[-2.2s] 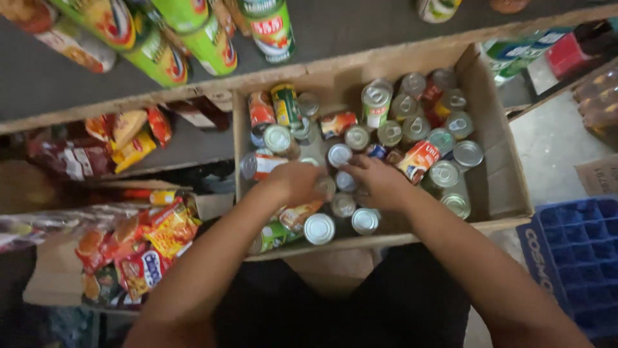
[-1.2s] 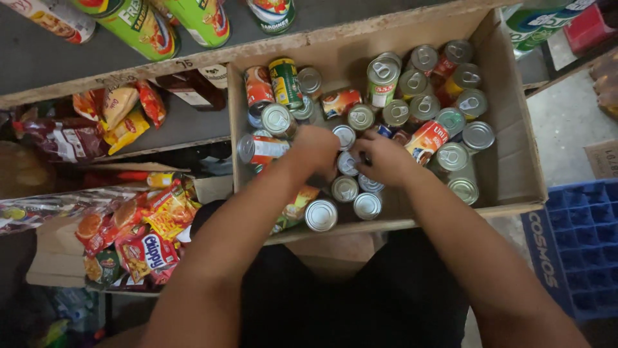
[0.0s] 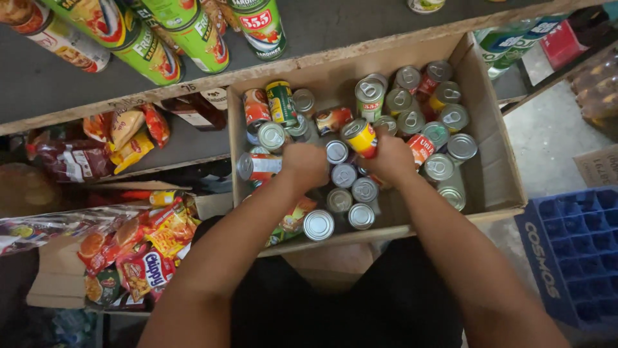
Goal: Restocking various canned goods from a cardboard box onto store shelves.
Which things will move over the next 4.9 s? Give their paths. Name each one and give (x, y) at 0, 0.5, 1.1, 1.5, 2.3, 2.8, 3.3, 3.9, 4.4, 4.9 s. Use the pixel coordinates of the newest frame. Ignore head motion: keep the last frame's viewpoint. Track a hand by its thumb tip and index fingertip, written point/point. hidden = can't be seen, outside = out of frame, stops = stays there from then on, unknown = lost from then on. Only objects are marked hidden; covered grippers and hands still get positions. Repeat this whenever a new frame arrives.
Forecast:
yellow and red can: (360, 138) (352, 143) (350, 143) (349, 143) (350, 138) (350, 135) (355, 143) (355, 143) (344, 141) (355, 129)
red Family can with white panel: hidden (316, 127) (337, 134) (354, 118) (346, 132) (336, 182) stops
orange Uni Pak can: (419, 149) (419, 149) (419, 149) (419, 149) (419, 149) (419, 149) (413, 144) (414, 187) hidden hidden
dark green and yellow can: (281, 103) (281, 103) (281, 103) (281, 103) (281, 103) (281, 103) (281, 103) (281, 103) (263, 101) (300, 109)
orange can with white panel: (256, 108) (256, 108) (256, 108) (256, 108) (256, 108) (256, 108) (256, 108) (256, 108) (240, 102) (282, 119)
green can with pale lid: (273, 137) (276, 137) (279, 138) hidden hidden hidden (311, 136) (317, 148) hidden hidden
left hand: (320, 172)/(317, 165) (328, 140)/(310, 109) (288, 150)/(275, 120) (330, 131)/(302, 109) (288, 143)/(284, 139) (301, 150)/(297, 131) (321, 152)/(304, 122) (326, 166)/(319, 126) (297, 125)/(283, 100) (292, 140)/(295, 129)
right hand: (357, 161)/(376, 134) (343, 165)/(354, 122) (347, 152)/(360, 123) (357, 137)/(380, 114) (345, 152)/(362, 126) (353, 147)/(359, 127) (382, 189)/(385, 153) (373, 171)/(381, 155) (338, 165)/(347, 137) (340, 152)/(350, 129)

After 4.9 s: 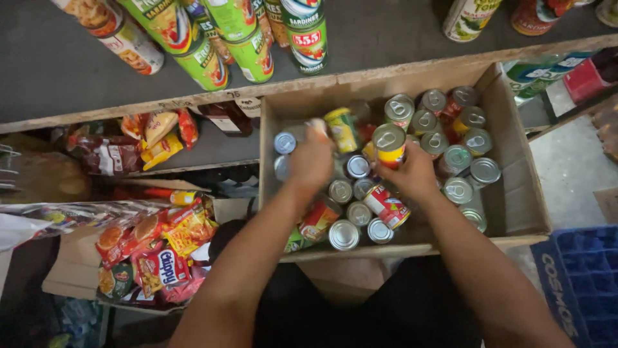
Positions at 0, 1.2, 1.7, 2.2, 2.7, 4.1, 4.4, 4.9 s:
yellow and red can: (389, 145) (397, 142) (398, 141) (407, 136) hidden (430, 175) stops
orange can with white panel: (317, 131) (356, 175) stops
red and white can with bluish lid: (285, 168) (285, 168) (324, 146) (314, 130) hidden (306, 130) stops
Young's Town sardines can: hidden hidden hidden hidden hidden (377, 146) (374, 151) (399, 144)
left hand: (324, 152)/(328, 142) (297, 135)/(295, 127) (323, 159)/(314, 137) (323, 168)/(315, 139) (340, 152)/(326, 125) (313, 145)/(310, 139) (314, 193)/(312, 178) (307, 202)/(317, 180)
right hand: (373, 167)/(384, 145) (374, 160)/(388, 138) (375, 158)/(386, 143) (384, 153)/(401, 140) (367, 170)/(385, 129) (367, 168)/(387, 131) (367, 169)/(387, 133) (387, 156)/(414, 125)

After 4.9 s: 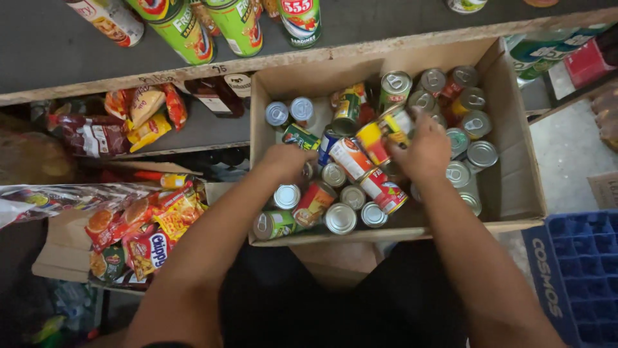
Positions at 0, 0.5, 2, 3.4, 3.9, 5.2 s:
red Family sardines can: hidden (338, 144) (358, 127) hidden (339, 128) (339, 128)
red can with yellow picture: (314, 203) (314, 203) (317, 169) (350, 133) (362, 99) (362, 99)
orange Uni Pak can: hidden hidden hidden hidden (311, 174) (378, 153)
left hand: (302, 186)/(312, 163) (338, 152)/(333, 123) (325, 158)/(306, 155) (317, 177)/(317, 164) (313, 187)/(310, 155) (305, 180)/(302, 180)
right hand: (385, 140)/(415, 107) (345, 179)/(354, 134) (371, 151)/(386, 119) (359, 159)/(379, 126) (382, 139)/(397, 112) (377, 155)/(403, 122)

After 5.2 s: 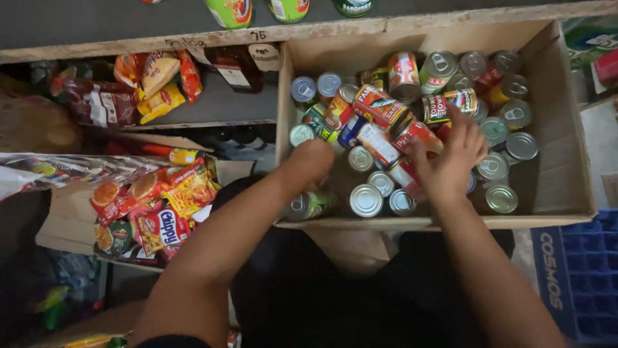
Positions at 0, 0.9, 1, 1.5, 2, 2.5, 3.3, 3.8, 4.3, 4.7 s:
green Fresca sardines can: (309, 205) (375, 157) (394, 143) (415, 121) (500, 69) outside outside outside outside outside
green Fresca sardines can: hidden (331, 204) (331, 204) (333, 192) (422, 28) outside outside outside outside outside
orange Uni Pak can: (418, 139) (430, 153) stops
left hand: (324, 162)/(321, 162) (346, 137)/(362, 140) (338, 160)/(349, 159) (322, 210)/(336, 182) (416, 38)/outside outside outside outside outside outside
right hand: (415, 141)/(451, 106) (368, 176)/(374, 123) (374, 164)/(390, 122) (399, 138)/(410, 108) (469, 89)/(484, 58) outside outside outside outside outside

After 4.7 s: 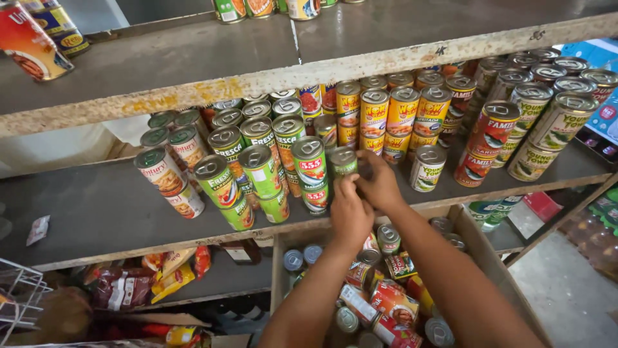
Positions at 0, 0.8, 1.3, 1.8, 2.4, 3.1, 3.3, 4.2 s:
green Fresca sardines can: (326, 130) hidden hidden hidden (365, 137) (349, 139) (349, 141) (333, 134)
green Fresca sardines can: (343, 164) hidden hidden hidden (345, 163) (346, 176) (346, 177) (335, 170)
left hand: (361, 200)/(355, 173) (368, 198)/(359, 170) (379, 194)/(363, 167) (367, 206)/(355, 168) (366, 202)/(355, 162) (371, 204)/(364, 197) (372, 204)/(365, 197) (371, 206)/(359, 192)
right hand: (353, 176)/(359, 154) (310, 139)/(306, 130) (308, 126)/(312, 111) (333, 132)/(331, 120) (356, 160)/(382, 132) (341, 158)/(356, 126) (337, 159)/(352, 131) (332, 175)/(347, 148)

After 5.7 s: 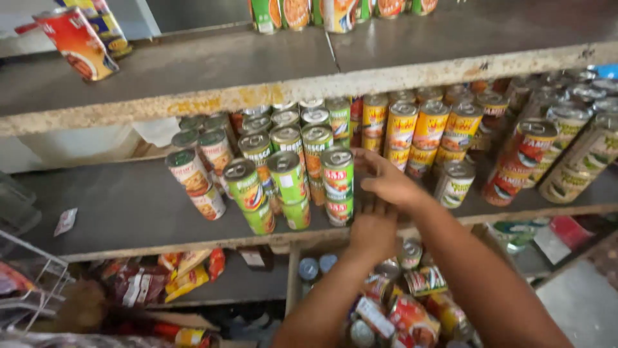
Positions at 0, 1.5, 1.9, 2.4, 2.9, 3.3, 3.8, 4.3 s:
stacked pair of green 555 sardines cans: (338, 188) (332, 320) (324, 334) hidden hidden hidden hidden hidden
stacked pair of green Fresca cans: (291, 190) (291, 190) (291, 190) (287, 191) (310, 189) (356, 184) (360, 173) (343, 157)
left hand: (397, 242)/(390, 201) (336, 333)/(312, 319) (318, 308)/(312, 300) (296, 227)/(268, 207) (315, 229)/(284, 200) (366, 219)/(344, 185) (362, 211)/(348, 187) (366, 209)/(351, 181)
right hand: (361, 181)/(352, 152) outside/(344, 331) (335, 327)/(341, 317) (277, 213)/(301, 175) (298, 212)/(321, 175) (355, 197)/(363, 164) (356, 191)/(377, 159) (339, 169)/(353, 147)

